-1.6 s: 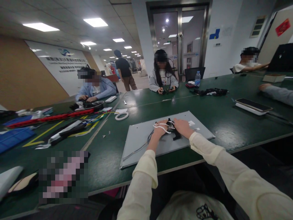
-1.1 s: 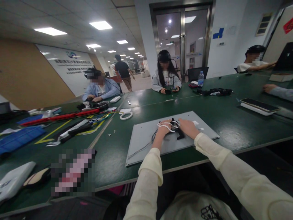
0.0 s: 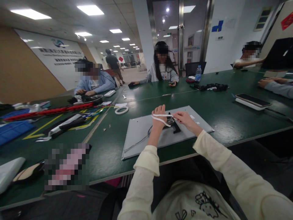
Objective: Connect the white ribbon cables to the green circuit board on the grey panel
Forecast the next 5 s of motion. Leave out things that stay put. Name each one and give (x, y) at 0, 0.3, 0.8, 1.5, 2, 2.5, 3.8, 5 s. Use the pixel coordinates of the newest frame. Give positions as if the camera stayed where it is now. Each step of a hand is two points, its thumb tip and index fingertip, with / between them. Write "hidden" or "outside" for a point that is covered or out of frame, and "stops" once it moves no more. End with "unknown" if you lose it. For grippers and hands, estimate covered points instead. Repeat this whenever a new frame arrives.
white ribbon strip: (163, 116) (179, 115) (171, 125) (169, 127) (182, 126) (178, 129) (173, 134) (173, 134)
white ribbon strip: (161, 121) (147, 119) (152, 127) (151, 131) (168, 133) (164, 133) (151, 130) (152, 136)
left hand: (163, 112)/(164, 106) (155, 108)/(159, 109) (168, 121)/(168, 124) (162, 125)/(164, 125) (173, 127)/(172, 124) (166, 128)/(166, 125) (152, 125)/(152, 121) (155, 131)/(154, 126)
right hand: (172, 115)/(175, 119) (179, 113)/(181, 117) (176, 121)/(178, 125) (178, 121)/(178, 126) (182, 124)/(184, 125) (184, 123)/(184, 119) (156, 131)/(155, 133) (182, 125)/(180, 119)

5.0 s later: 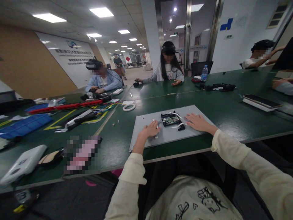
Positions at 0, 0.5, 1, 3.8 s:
green circuit board with black bracket and wires: (171, 120) (171, 120) (171, 120) (212, 105)
left hand: (159, 127)/(159, 123) (155, 120)/(156, 122) (151, 120)/(150, 116) (151, 123)/(152, 123)
right hand: (186, 122)/(184, 116) (184, 124)/(182, 118) (185, 119)/(182, 116) (220, 99)/(219, 99)

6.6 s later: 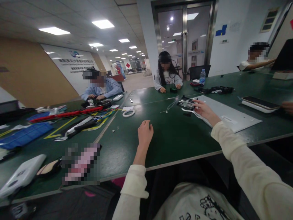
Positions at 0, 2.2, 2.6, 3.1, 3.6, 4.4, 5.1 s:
grey rectangular panel: (219, 114) (219, 114) (219, 114) (219, 114) (219, 114) (216, 114) (211, 115)
green circuit board with black bracket and wires: (187, 104) (167, 125) (169, 126) (166, 128) (170, 124) (169, 124) (169, 121)
white ribbon strip: hidden hidden (168, 108) (159, 121) (160, 124) stops
left hand: (151, 125)/(152, 122) (163, 129)/(166, 126) (172, 116)/(172, 112) (168, 118)/(167, 113) (172, 124)/(170, 120) (172, 128)/(169, 122) (172, 126)/(168, 120)

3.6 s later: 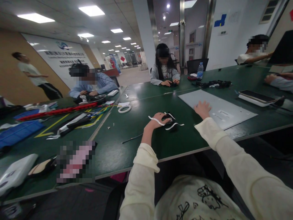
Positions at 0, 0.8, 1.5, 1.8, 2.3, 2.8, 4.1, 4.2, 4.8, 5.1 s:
grey rectangular panel: (214, 108) (213, 108) (207, 109) (203, 110) (203, 110) (203, 110) (203, 110) (203, 110) (202, 110) (200, 110)
white ribbon strip: (174, 125) (174, 125) (174, 125) (174, 125) (172, 124) (191, 102) hidden hidden hidden hidden
right hand: (195, 105)/(199, 103) (193, 107)/(196, 105) (189, 109)/(191, 107) (183, 106)/(183, 108) (176, 120)/(179, 122) (192, 104)/(192, 105) (183, 107)/(183, 109) (184, 106)/(184, 104) (186, 109)/(186, 108) (183, 109)/(184, 108)

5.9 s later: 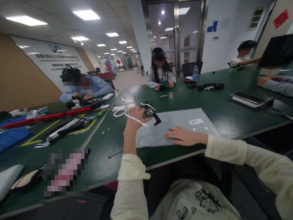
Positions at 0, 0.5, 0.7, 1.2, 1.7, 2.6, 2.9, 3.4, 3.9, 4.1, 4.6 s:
grey rectangular panel: (175, 128) (175, 131) (175, 131) (169, 130) stops
green circuit board with black bracket and wires: (147, 113) (172, 125) (172, 125) (169, 123) stops
white ribbon strip: (149, 105) (149, 105) (149, 105) (149, 105) (149, 105) (171, 112) (172, 114) (170, 114) (171, 112) (172, 110) (173, 108)
white ribbon strip: (136, 120) (162, 128) (162, 128) (160, 127) (160, 126) (164, 125) stops
left hand: (152, 118)/(146, 111) (175, 132)/(171, 123) (175, 131)/(171, 123) (172, 128)/(168, 122) (171, 125)/(167, 121) (170, 119)/(168, 120) stops

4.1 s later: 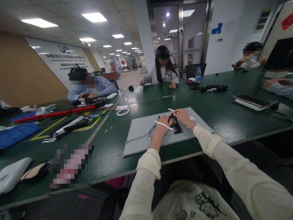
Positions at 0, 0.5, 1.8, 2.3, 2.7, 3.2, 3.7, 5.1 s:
white ribbon strip: (164, 125) (164, 124) (167, 120) (166, 120) (166, 120) (167, 120) (160, 119) (164, 127)
left hand: (171, 119)/(169, 120) (171, 119)/(169, 120) (169, 117)/(170, 114) (169, 117)/(170, 118) (170, 117)/(170, 118) (170, 117)/(170, 119) (167, 110)/(169, 111) (174, 122)/(174, 122)
right hand: (174, 113)/(173, 114) (175, 111)/(174, 111) (176, 114)/(176, 114) (177, 115)/(175, 114) (177, 115)/(175, 114) (179, 116)/(178, 115) (177, 112)/(174, 109) (180, 120)/(183, 123)

